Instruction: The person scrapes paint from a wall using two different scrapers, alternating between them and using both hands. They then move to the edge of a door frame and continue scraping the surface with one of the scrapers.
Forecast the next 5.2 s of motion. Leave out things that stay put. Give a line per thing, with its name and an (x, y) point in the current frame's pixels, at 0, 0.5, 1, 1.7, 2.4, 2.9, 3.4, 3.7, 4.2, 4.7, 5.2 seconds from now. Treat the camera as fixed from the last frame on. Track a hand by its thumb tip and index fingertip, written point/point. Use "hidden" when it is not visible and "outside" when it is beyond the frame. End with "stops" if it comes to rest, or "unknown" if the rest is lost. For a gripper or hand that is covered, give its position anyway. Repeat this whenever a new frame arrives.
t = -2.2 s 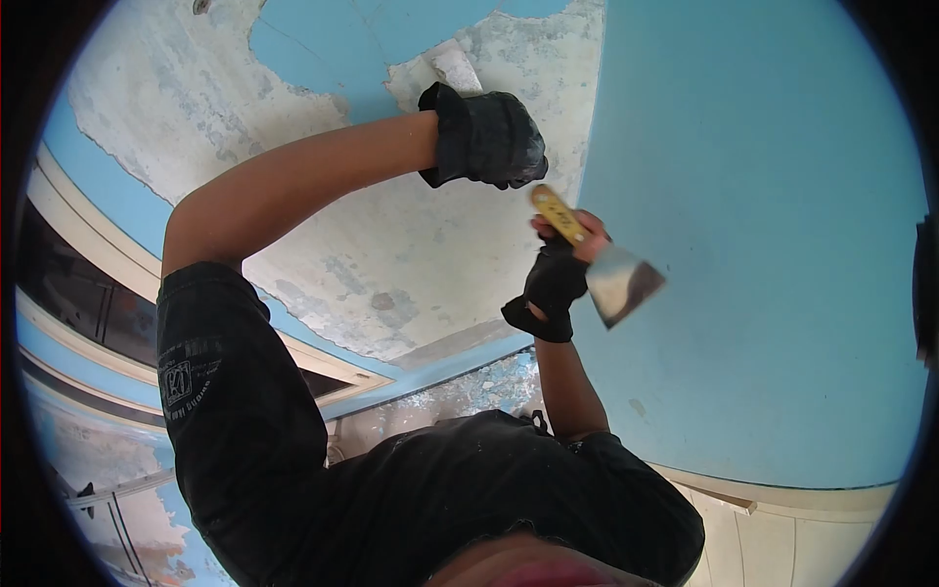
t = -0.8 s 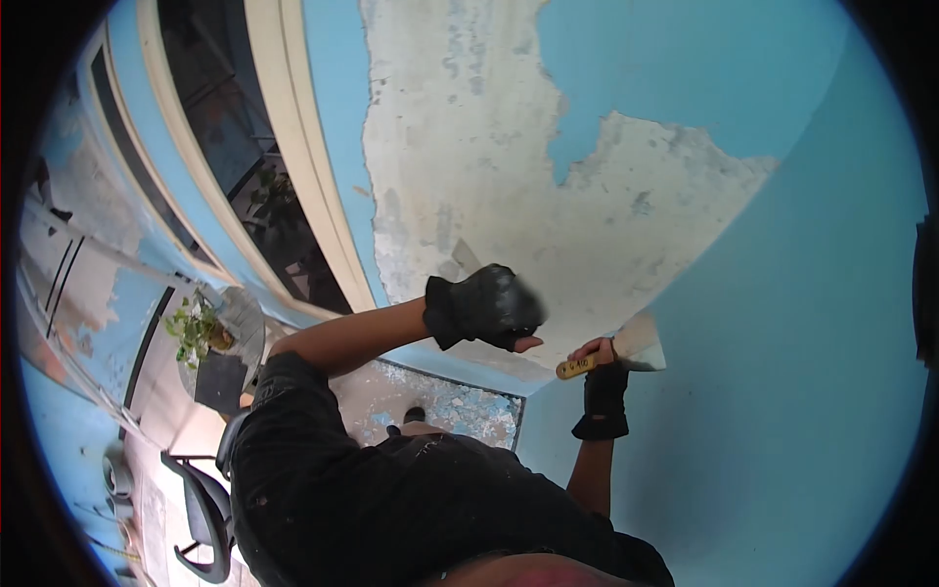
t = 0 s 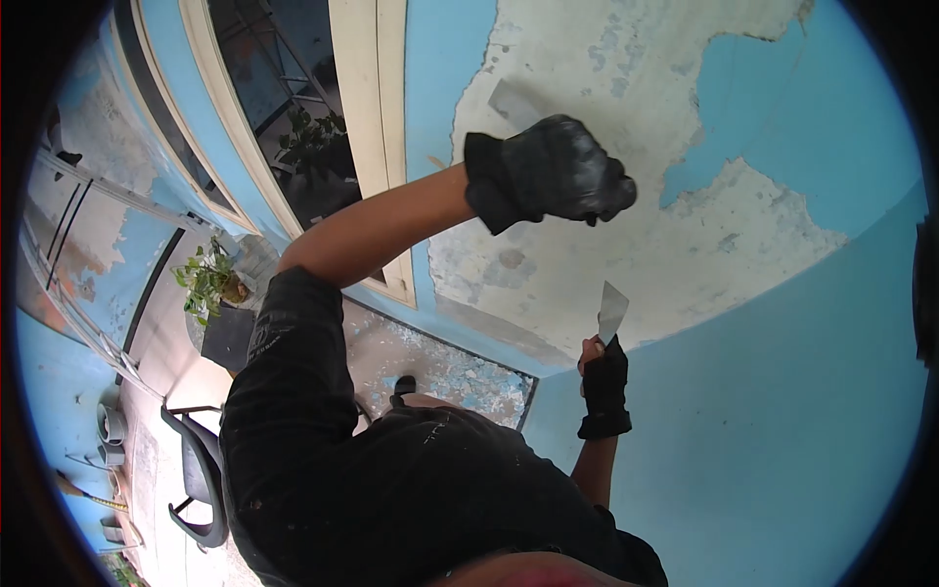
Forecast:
wide scraper with yellow handle: (606, 332) (631, 279) (683, 257) (695, 221) (707, 271) (694, 244) (709, 286) (692, 255) (691, 250) (696, 260) (718, 319)
narrow scraper with black handle: (549, 135) (531, 110) (537, 102) (551, 97) stops
left hand: (605, 204)/(596, 197) (576, 165)/(575, 156) (591, 161)/(585, 151) (609, 154)/(609, 141) (602, 156)/(601, 146) (607, 146)/(603, 137) (605, 148)/(597, 142) (606, 142)/(602, 140) (610, 143)/(604, 139) (606, 147)/(602, 144) (604, 152)/(601, 147)
right hand: (586, 340)/(590, 336) (612, 267)/(634, 248) (680, 228)/(707, 213) (738, 240)/(697, 222) (743, 268)/(710, 252) (729, 237)/(696, 224) (743, 282)/(704, 269) (734, 273)/(698, 261) (727, 251)/(689, 250) (728, 271)/(698, 265) (737, 295)/(716, 288)

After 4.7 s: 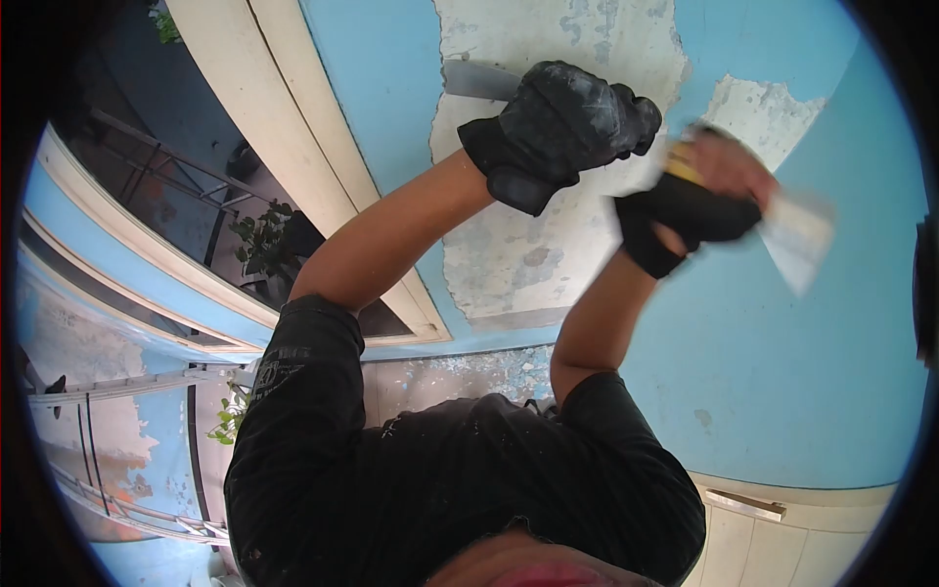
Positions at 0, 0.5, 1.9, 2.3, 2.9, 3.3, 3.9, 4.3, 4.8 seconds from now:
wide scraper with yellow handle: (754, 208) (786, 251) (756, 242) (668, 262) (638, 316) (613, 167) (512, 150) (505, 151) (554, 142)
narrow scraper with black handle: (534, 95) (535, 95) (512, 149) (465, 262) (522, 361) hidden hidden hidden hidden
left hand: (617, 123)/(615, 122) (622, 130)/(621, 129) (592, 174)/(591, 180) (520, 270)/(511, 283) (572, 357)/(560, 371) (555, 393)/(545, 411) (504, 370)/(492, 387) (499, 343)/(487, 358) (495, 344)/(484, 358)
right hand: (782, 206)/(760, 214) (790, 219)/(776, 225) (772, 221)/(751, 232) (648, 252)/(642, 275) (633, 318)/(626, 327) (599, 184)/(591, 201) (510, 147)/(511, 172) (501, 159)/(506, 186) (536, 148)/(512, 160)

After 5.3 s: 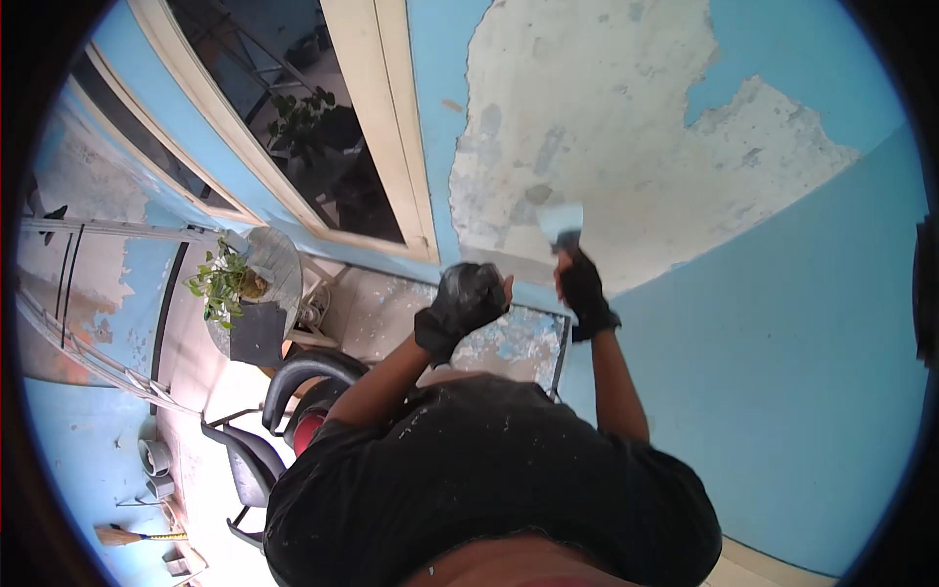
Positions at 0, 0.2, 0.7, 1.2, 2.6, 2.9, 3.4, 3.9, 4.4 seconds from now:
wide scraper with yellow handle: (565, 247) (588, 286) (618, 331) (619, 376) (610, 534) (622, 554) (608, 569) outside outside
left hand: (508, 281)/(493, 286) (542, 314)/(526, 318) (567, 363)/(552, 370) (540, 407)/(524, 413) (575, 546)/(564, 552) (596, 549)/(585, 553) (593, 558)/(586, 559) outside outside
right hand: (559, 253)/(553, 256) (580, 296)/(578, 299) (611, 342)/(612, 346) (608, 390)/(607, 396) (600, 543)/(598, 545) (608, 559)/(605, 559) (596, 569)/(591, 574) outside outside

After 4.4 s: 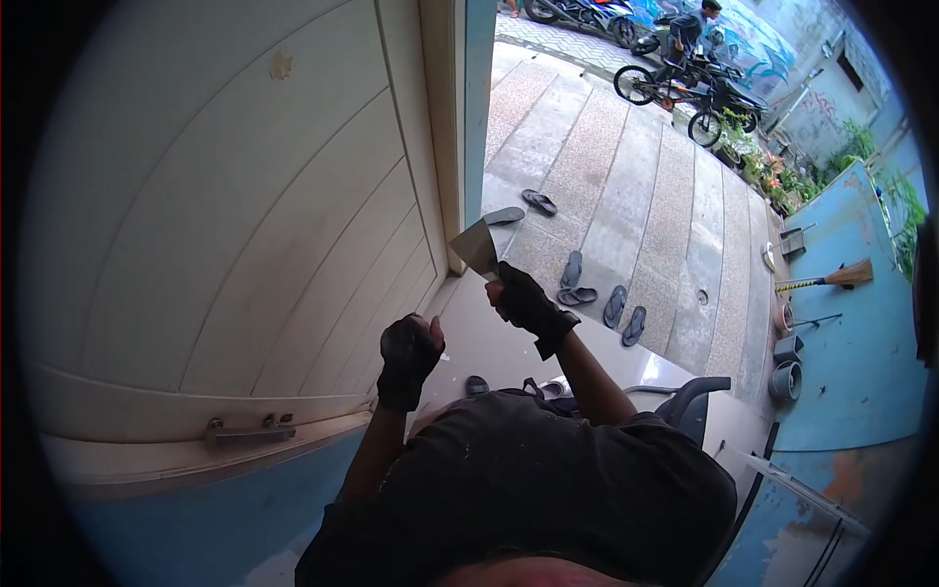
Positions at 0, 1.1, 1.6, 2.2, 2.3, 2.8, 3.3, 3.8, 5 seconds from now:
wide scraper with yellow handle: (489, 270) (464, 304) (469, 310) (513, 260) (528, 246) (564, 210) (561, 167) (537, 144) (517, 114)
left hand: (432, 320)/(423, 331) (418, 342)/(400, 331) (411, 328)/(410, 321) (465, 268)/(464, 259) (480, 254)/(479, 245) (519, 206)/(523, 201) (519, 155)/(523, 146) (521, 129)/(515, 121) (517, 134)/(508, 131)
right hand: (485, 283)/(496, 296) (457, 315)/(463, 326) (462, 325)/(470, 333) (506, 274)/(515, 283) (522, 259)/(530, 268) (560, 220)/(565, 227) (556, 174)/(562, 180) (539, 149)/(544, 153) (530, 112)/(516, 120)

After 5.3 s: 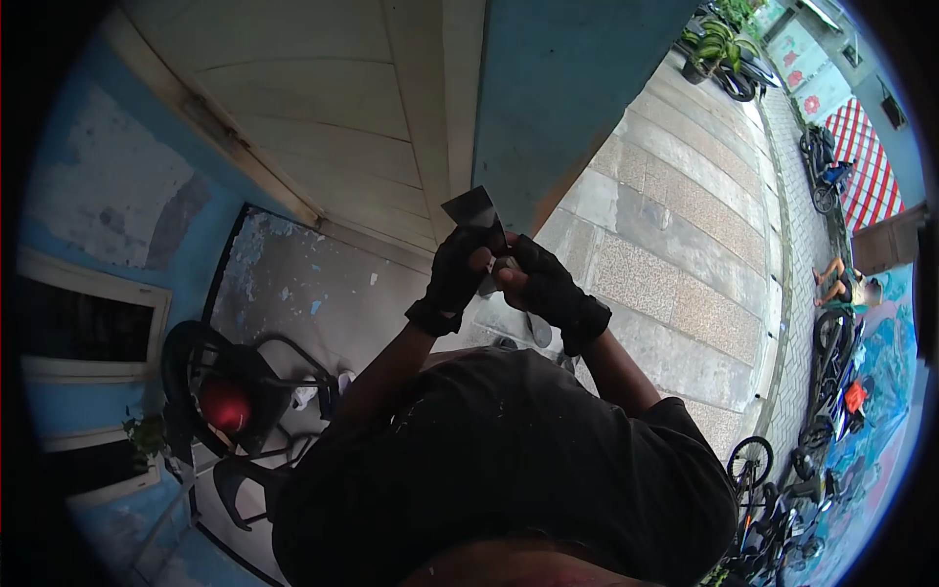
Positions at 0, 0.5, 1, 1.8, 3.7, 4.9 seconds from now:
wide scraper with yellow handle: (491, 241) (542, 262) (578, 252) (581, 222) (418, 383) (426, 360)
left hand: (494, 257)/(490, 243) (523, 251)/(528, 253) (547, 232)/(560, 234) (555, 197)/(566, 212) (386, 366)/(394, 356) (404, 350)/(409, 325)
right hand: (502, 268)/(491, 251) (553, 279)/(543, 291) (585, 260)/(568, 278) (582, 236)/(568, 248) (446, 288)/(453, 301) (470, 356)/(461, 331)

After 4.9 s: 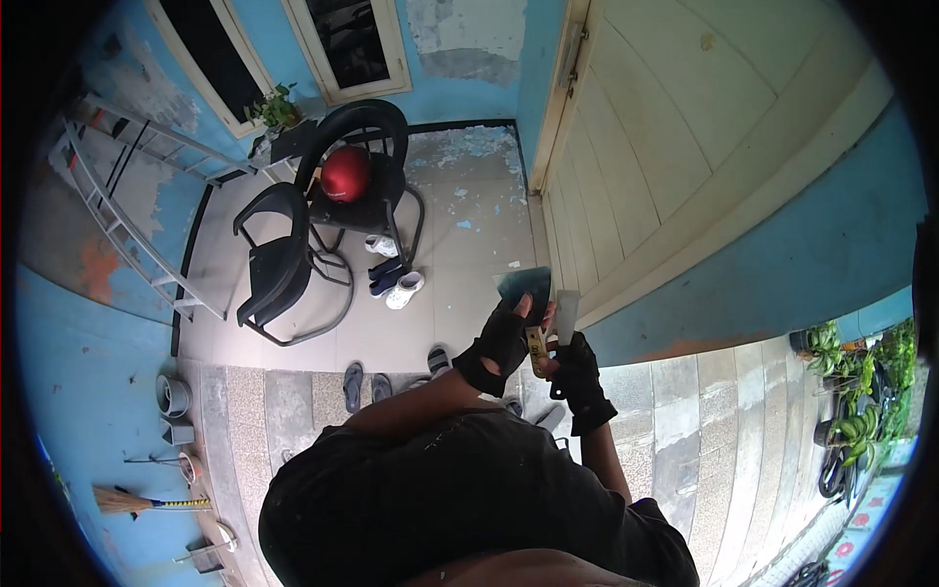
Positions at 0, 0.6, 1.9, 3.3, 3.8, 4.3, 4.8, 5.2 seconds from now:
wide scraper with yellow handle: (531, 316) (484, 301) (308, 194) (272, 275) (274, 278) (274, 278) hidden hidden
narrow scraper with black handle: (563, 338) (526, 314) (346, 168) (251, 253) (265, 226) (326, 215) (407, 230) (484, 232)
left hand: (526, 296)/(542, 293) (494, 321)/(494, 314) (307, 191)/(313, 192) (272, 276)/(272, 279) (260, 249)/(267, 253) (317, 200)/(332, 209) (411, 208)/(427, 224) (487, 218)/(496, 238)
right hand: (540, 356)/(555, 339) (501, 336)/(513, 310) (339, 171)/(341, 171) (247, 254)/(249, 257) (261, 228)/(264, 230) (321, 222)/(324, 215) (401, 245)/(406, 235) (487, 248)/(480, 239)

